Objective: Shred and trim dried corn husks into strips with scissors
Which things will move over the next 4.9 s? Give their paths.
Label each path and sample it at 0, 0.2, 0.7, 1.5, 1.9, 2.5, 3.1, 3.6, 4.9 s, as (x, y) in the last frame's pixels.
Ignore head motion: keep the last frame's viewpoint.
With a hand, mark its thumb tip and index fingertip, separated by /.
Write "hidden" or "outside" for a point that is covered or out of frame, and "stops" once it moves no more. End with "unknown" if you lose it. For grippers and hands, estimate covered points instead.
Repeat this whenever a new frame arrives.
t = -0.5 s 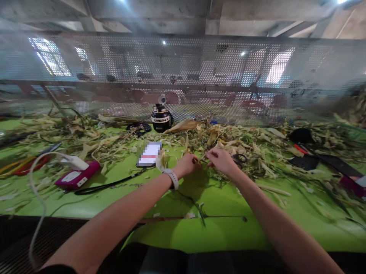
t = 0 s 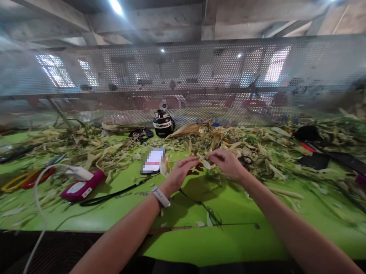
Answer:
small shredded corn husk piece: (205, 162) (203, 165) (202, 160) (204, 166) (204, 168) (205, 168) (205, 168) (205, 168) (197, 161)
left hand: (201, 162)/(202, 160) (199, 162)/(201, 160) (203, 161)/(201, 158) (202, 162)/(204, 159) (203, 165)/(204, 160) (205, 167)/(206, 162) (205, 166)/(205, 161) (205, 166)/(205, 161) (199, 159)/(195, 154)
right hand: (209, 156)/(208, 160) (206, 159)/(205, 162) (203, 157)/(203, 159) (204, 159)/(202, 159) (203, 159)/(203, 160) (204, 160)/(205, 162) (204, 161)/(206, 163) (203, 161)/(207, 159) (204, 163)/(198, 163)

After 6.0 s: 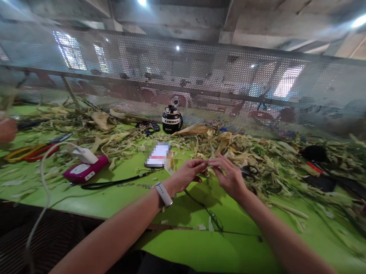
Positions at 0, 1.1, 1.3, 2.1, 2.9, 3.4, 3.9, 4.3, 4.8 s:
right hand: (213, 167)/(207, 166) (216, 163)/(212, 162) (216, 163)/(212, 163) (214, 163)/(208, 159) (211, 174)/(201, 165) (215, 163)/(213, 160) (213, 166)/(211, 160) (209, 166)/(209, 163) (210, 164)/(211, 167)

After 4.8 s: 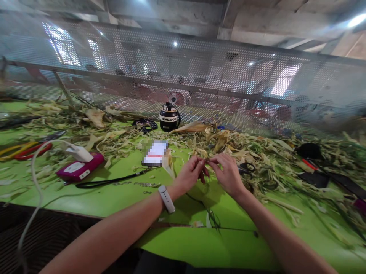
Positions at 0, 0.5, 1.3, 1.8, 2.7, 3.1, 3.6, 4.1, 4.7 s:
left hand: (209, 160)/(206, 166) (207, 165)/(204, 172) (198, 166)/(197, 176) (207, 165)/(202, 176) (209, 165)/(203, 176) (209, 164)/(206, 174) (206, 161)/(205, 170) (205, 155)/(204, 168) (206, 160)/(207, 162)
right hand: (208, 162)/(209, 165) (209, 164)/(209, 166) (205, 167)/(206, 171) (208, 169)/(207, 171) (208, 168)/(213, 167) (213, 161)/(212, 165) (209, 164)/(202, 162) (207, 167)/(202, 163) (207, 167)/(201, 167)

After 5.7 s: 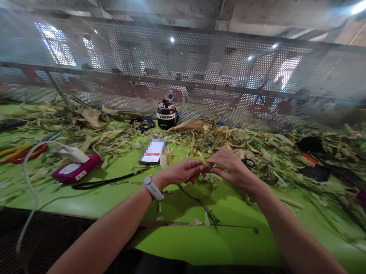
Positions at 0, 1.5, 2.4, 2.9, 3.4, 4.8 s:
small shredded corn husk piece: (206, 169) (206, 167) (208, 171) (210, 174) (203, 171) (201, 161)
left hand: (208, 168)/(205, 177) (206, 168)/(206, 172) (207, 170)/(206, 175) (206, 172)/(206, 177) (202, 156)/(202, 159) (201, 158)/(201, 161)
right hand: (209, 171)/(204, 164) (210, 168)/(208, 162) (211, 175)/(207, 167) (213, 174)/(209, 168) (231, 147)/(229, 142) (209, 163)/(204, 159)

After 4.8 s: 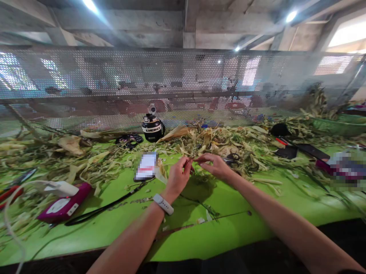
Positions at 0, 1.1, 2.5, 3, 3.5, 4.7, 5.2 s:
small shredded corn husk piece: (193, 164) (194, 170) (204, 178) (207, 179) stops
pale folded corn husk: hidden hidden hidden (256, 126) hidden (180, 168) (177, 160)
left hand: (192, 162)/(193, 165) (196, 170)/(198, 172) (197, 172)/(197, 178) unknown
right hand: (201, 165)/(196, 162) (197, 165)/(200, 171) (222, 146)/(219, 149) (253, 134)/(250, 134) unknown

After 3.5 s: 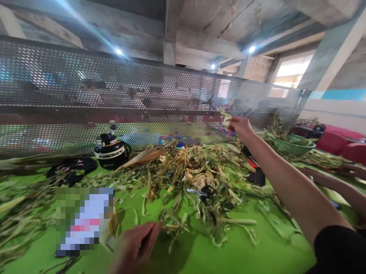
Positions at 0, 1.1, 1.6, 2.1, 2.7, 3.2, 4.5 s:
black-handled scissors: (202, 193) (197, 191) (208, 191) (206, 196) (163, 187) (160, 191) (155, 215)
pale folded corn husk: hidden (135, 231) (131, 217) (127, 215) (129, 214) (132, 216) (118, 209)
tangled clump of husk shreds: (216, 222) (216, 222) (216, 222) (212, 223) (180, 272) outside outside
left hand: (160, 229)/(159, 239) (142, 207)/(142, 208) (140, 208)/(136, 223) (138, 205)/(127, 217) (140, 206)/(133, 219) (145, 209)/(138, 218) (132, 202)/(124, 207)

